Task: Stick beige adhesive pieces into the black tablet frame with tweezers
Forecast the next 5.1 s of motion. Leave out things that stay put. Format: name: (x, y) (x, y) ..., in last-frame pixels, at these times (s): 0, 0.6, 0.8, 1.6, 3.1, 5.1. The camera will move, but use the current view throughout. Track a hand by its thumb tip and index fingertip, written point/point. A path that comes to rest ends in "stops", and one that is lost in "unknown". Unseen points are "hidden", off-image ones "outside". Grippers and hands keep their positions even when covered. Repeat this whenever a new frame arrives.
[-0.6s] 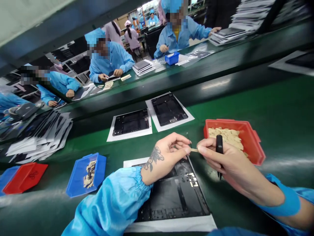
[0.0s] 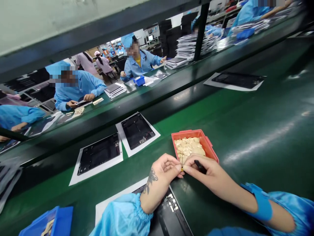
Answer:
black tweezers: (200, 167) (197, 166) (199, 166) (208, 155) hidden hidden
black tablet frame: (164, 220) (164, 220) (164, 220) (164, 220) (164, 220) (160, 227)
white paper sheet: (145, 213) (145, 213) (145, 213) (145, 213) (145, 213) (153, 233)
beige adhesive piece with wire: (182, 169) (181, 169) (182, 170) (187, 155) (165, 171) hidden
left hand: (184, 164)/(179, 166) (185, 173)/(178, 172) (182, 170)/(175, 171) (184, 152)/(186, 154) (160, 175)/(162, 155) (108, 224)/(114, 209)
right hand: (183, 166)/(185, 174) (182, 168)/(186, 175) (183, 166)/(187, 173) (192, 154)/(197, 160) unknown

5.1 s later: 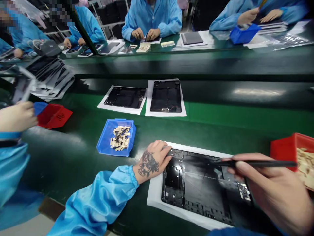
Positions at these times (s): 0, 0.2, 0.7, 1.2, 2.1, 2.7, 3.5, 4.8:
black tweezers: hidden (220, 153) (191, 149) (197, 145) (196, 148) (195, 149) (194, 150) (202, 149)
black tablet frame: (209, 187) (206, 190) (203, 172) stops
white paper sheet: (205, 187) (202, 190) (199, 170) stops
left hand: (171, 155)/(173, 148) (170, 158)/(171, 152) (171, 175)/(179, 170) (179, 163)/(183, 157) (176, 163)/(179, 161) (179, 167)/(180, 159) (173, 159)/(176, 153) (174, 160)/(176, 155)

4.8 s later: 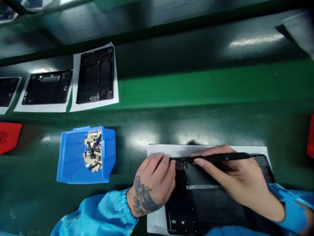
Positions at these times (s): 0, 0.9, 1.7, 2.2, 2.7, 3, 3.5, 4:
black tweezers: (213, 158) (212, 160) (220, 166) (209, 163) (221, 153) (222, 152) (213, 168) (210, 191)
left hand: (173, 173)/(175, 162) (174, 173)/(177, 161) (175, 174)/(179, 161) (175, 175)/(180, 161) (175, 176)/(182, 160) (175, 177)/(184, 164) (174, 178)/(181, 164) (175, 179)/(179, 169)
right hand: (199, 159)/(201, 157) (199, 161)/(200, 158) (200, 168)/(201, 165) (194, 165)/(194, 163) (207, 154)/(210, 158) (206, 154)/(210, 157) (196, 168)/(193, 166) (201, 178)/(184, 177)

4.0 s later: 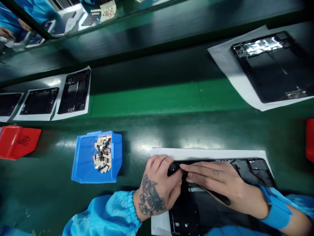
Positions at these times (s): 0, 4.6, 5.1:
black tweezers: (211, 191) (296, 139) (312, 176)
black tablet frame: (274, 67) (266, 200) (232, 204)
white paper sheet: (266, 68) (249, 191) (226, 200)
right hand: (202, 180)/(187, 178) (266, 147)/(253, 143) (284, 174)/(262, 148)

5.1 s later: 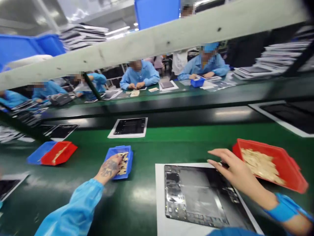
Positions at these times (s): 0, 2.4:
left hand: (119, 164)/(121, 166) (194, 206)/(189, 220)
right hand: (211, 162)/(208, 156) outside

